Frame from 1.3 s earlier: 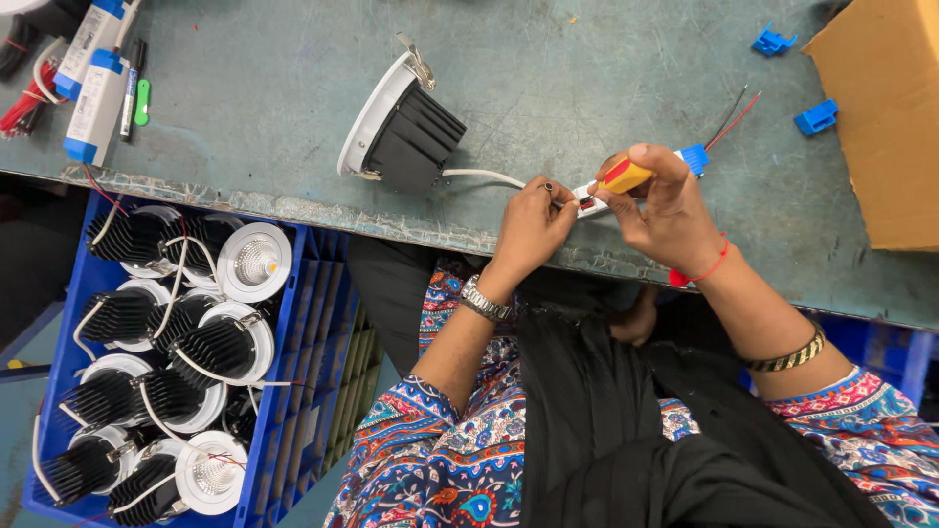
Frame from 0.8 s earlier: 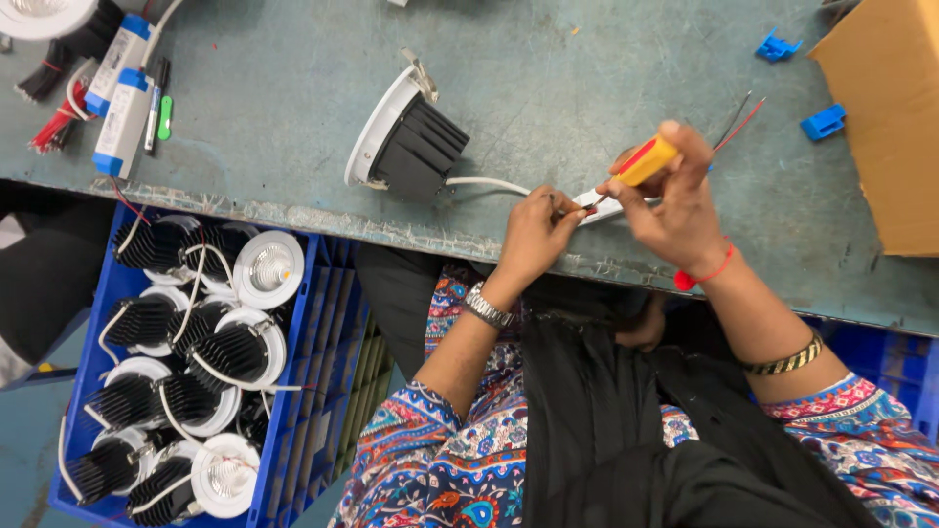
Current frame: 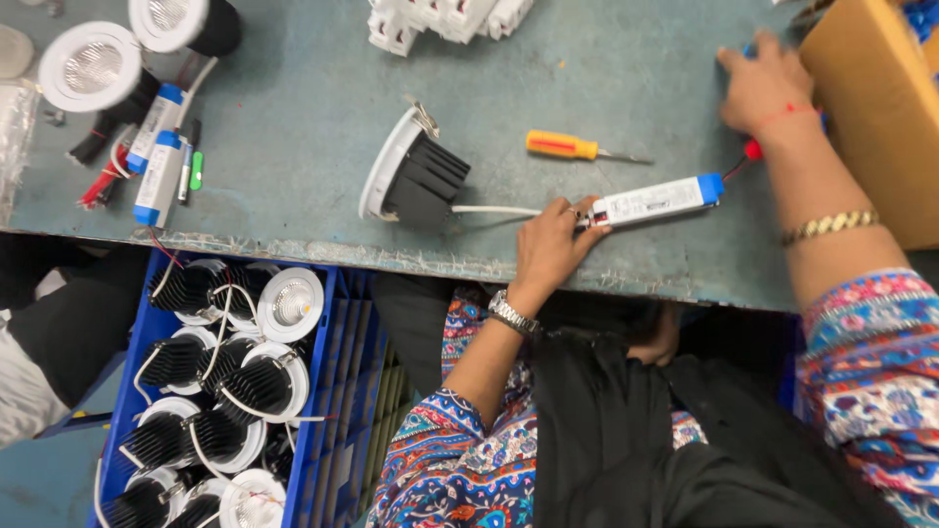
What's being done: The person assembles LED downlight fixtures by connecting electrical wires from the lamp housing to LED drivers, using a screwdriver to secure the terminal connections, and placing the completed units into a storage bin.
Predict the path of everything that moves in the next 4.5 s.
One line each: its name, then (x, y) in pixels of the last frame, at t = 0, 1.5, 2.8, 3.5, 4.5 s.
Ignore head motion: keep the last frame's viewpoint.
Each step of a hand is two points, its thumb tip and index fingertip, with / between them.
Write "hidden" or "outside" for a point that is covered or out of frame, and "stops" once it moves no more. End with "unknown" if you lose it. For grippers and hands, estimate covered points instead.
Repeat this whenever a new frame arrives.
white LED driver with blue end: (653, 201) (641, 185) (648, 190) (635, 193) (641, 208)
blue plastic terminal cap: (737, 56) (613, 189) (588, 212) (587, 204) hidden
left hand: (607, 229)/(593, 198) (574, 217)/(570, 212) (573, 214)/(565, 212) (588, 224)/(581, 187) (594, 235)/(597, 204)
right hand: (734, 91)/(721, 50) (613, 206)/(610, 163) (602, 215)/(601, 204) (628, 219)/(611, 174) (623, 234)/(623, 199)

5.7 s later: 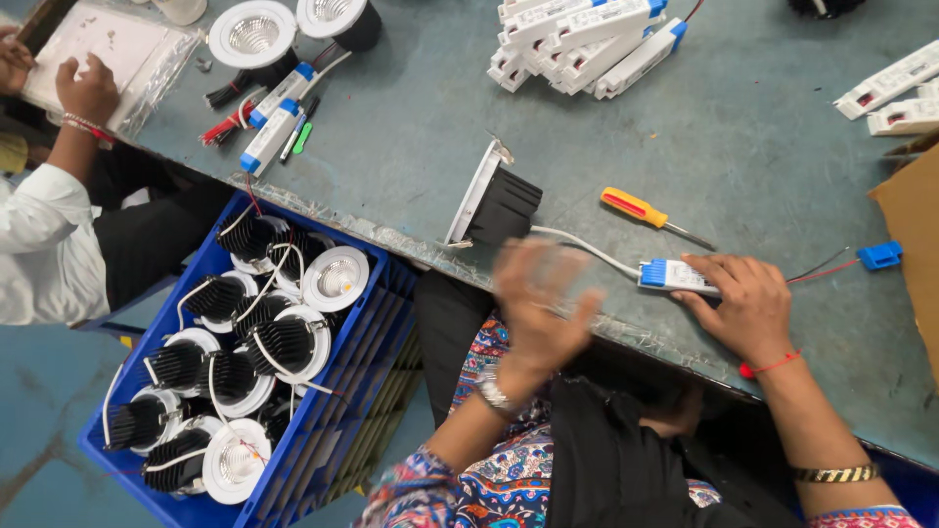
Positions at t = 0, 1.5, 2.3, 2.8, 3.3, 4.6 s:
white LED downlight with black heatsink: (493, 201) (701, 247) hidden hidden hidden outside
white LED driver with blue end: (695, 276) (774, 293) (897, 287) hidden hidden hidden
blue plastic terminal cap: (653, 271) hidden outside hidden hidden hidden
left hand: (595, 290)/(570, 254) (647, 421)/(649, 404) (531, 256)/(542, 257) (556, 214)/(568, 215) (641, 245)/(655, 245) (665, 277)/(670, 284)
right hand: (674, 294)/(687, 258) (723, 272)/(707, 253) outside unknown

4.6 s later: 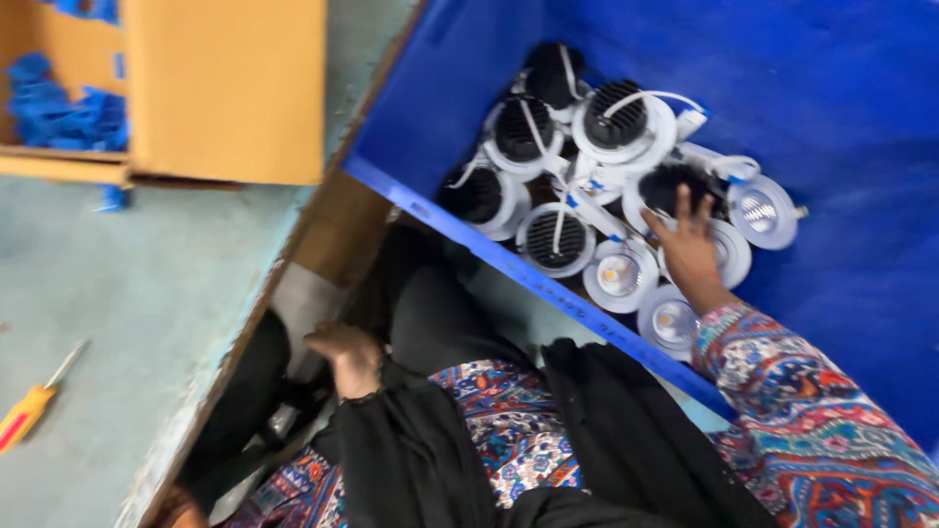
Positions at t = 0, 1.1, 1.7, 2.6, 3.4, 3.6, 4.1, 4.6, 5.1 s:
white LED driver with blue end: hidden hidden hidden hidden (72, 254) (104, 283) (174, 367) (180, 399) (126, 446)
white LED driver with blue end: hidden hidden hidden hidden outside (17, 424) outside stops
left hand: (257, 374)/(272, 361) outside/(256, 527) outside (143, 493)/(68, 484) (128, 463)/(113, 458) (141, 476)/(125, 471) (135, 492)/(117, 487) (128, 498)/(104, 493) (137, 493)/(112, 499)
right hand: (674, 238)/(647, 210) outside outside (1, 213)/(20, 169) (37, 346)/(8, 291) (74, 373)/(49, 314) (199, 357)/(132, 360) (204, 418)/(160, 409) (155, 467)/(126, 470)

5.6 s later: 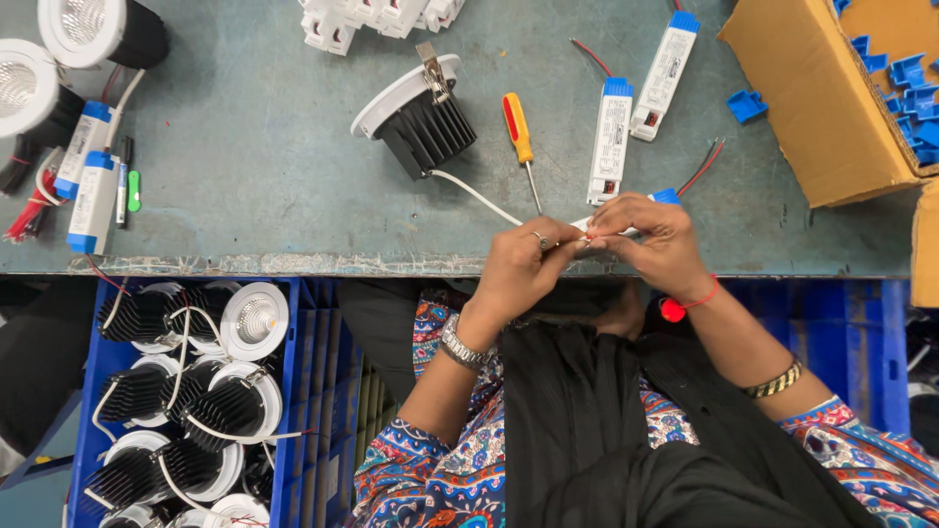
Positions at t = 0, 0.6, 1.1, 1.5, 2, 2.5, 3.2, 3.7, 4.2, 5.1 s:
yellow and red screwdriver: (521, 145) (521, 145) (521, 145) (521, 145) (528, 146) (570, 95) (736, 180) (727, 183) (717, 184) (669, 196)
left hand: (578, 243)/(576, 235) (543, 218)/(545, 228) (556, 236)/(556, 245) (570, 260)/(563, 256) (555, 258)/(550, 258) (552, 252)/(547, 253) (551, 243)/(550, 247) (545, 235)/(542, 239) (549, 239)/(544, 235) (550, 250)/(545, 243)
right hand: (593, 244)/(594, 234) (590, 221)/(590, 219) (572, 239)/(569, 219) (591, 252)/(588, 244) (511, 134)/(532, 79) (561, 116)/(579, 28) (705, 189)/(748, 120) (700, 193)/(740, 138) (692, 192)/(738, 143) (651, 204)/(721, 147)

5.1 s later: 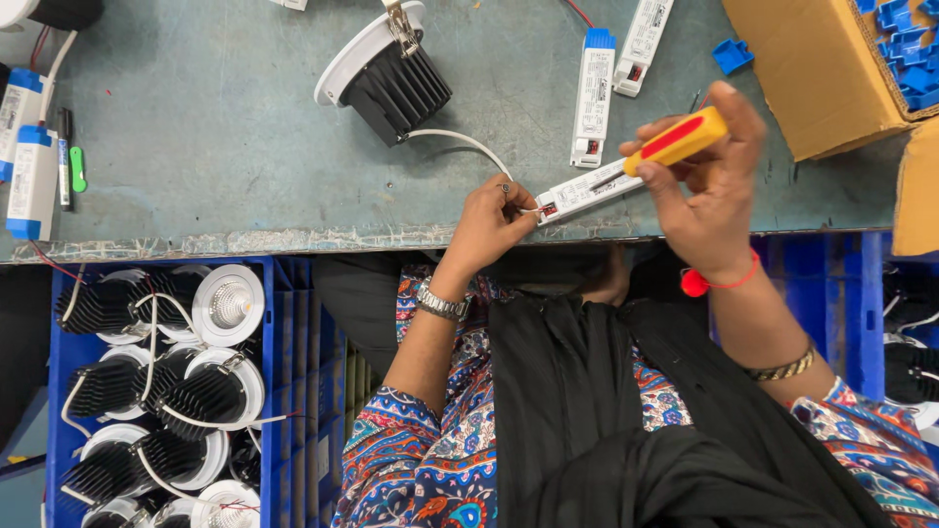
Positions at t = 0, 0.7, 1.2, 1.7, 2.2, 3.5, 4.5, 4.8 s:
yellow and red screwdriver: (663, 148) (583, 191) (581, 200) (581, 202) (610, 179) (594, 175) (600, 126) (601, 130)
right hand: (639, 164)/(714, 99) (573, 207)/(596, 154) (571, 214)/(589, 170) (571, 216)/(588, 179) (595, 196)/(633, 147) (588, 181)/(620, 129) (580, 114)/(595, 81) (582, 117)/(596, 84)

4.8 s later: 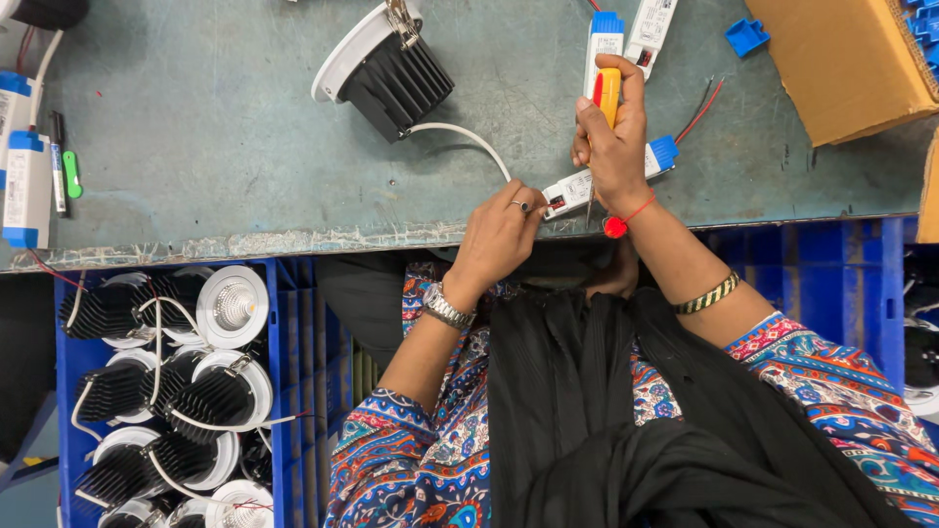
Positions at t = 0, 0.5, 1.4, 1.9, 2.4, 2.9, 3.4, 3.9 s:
yellow and red screwdriver: (603, 117) (601, 114) (627, 200) (603, 177) (600, 181) (597, 175) (487, 88) (502, 99)
left hand: (543, 210)/(537, 207) (540, 215)/(541, 209) (545, 214)/(538, 209) (542, 213)/(535, 208) (543, 215)/(535, 210) (543, 218)/(538, 215) (564, 227)/(546, 185) (572, 216)/(561, 183)
right hand: (582, 102)/(597, 65) (579, 101)/(596, 63) (614, 217)/(648, 170) (585, 194)/(630, 146) (583, 197)/(621, 159) (576, 194)/(621, 147) (491, 102)/(471, 55) (739, 60)/(720, 25)

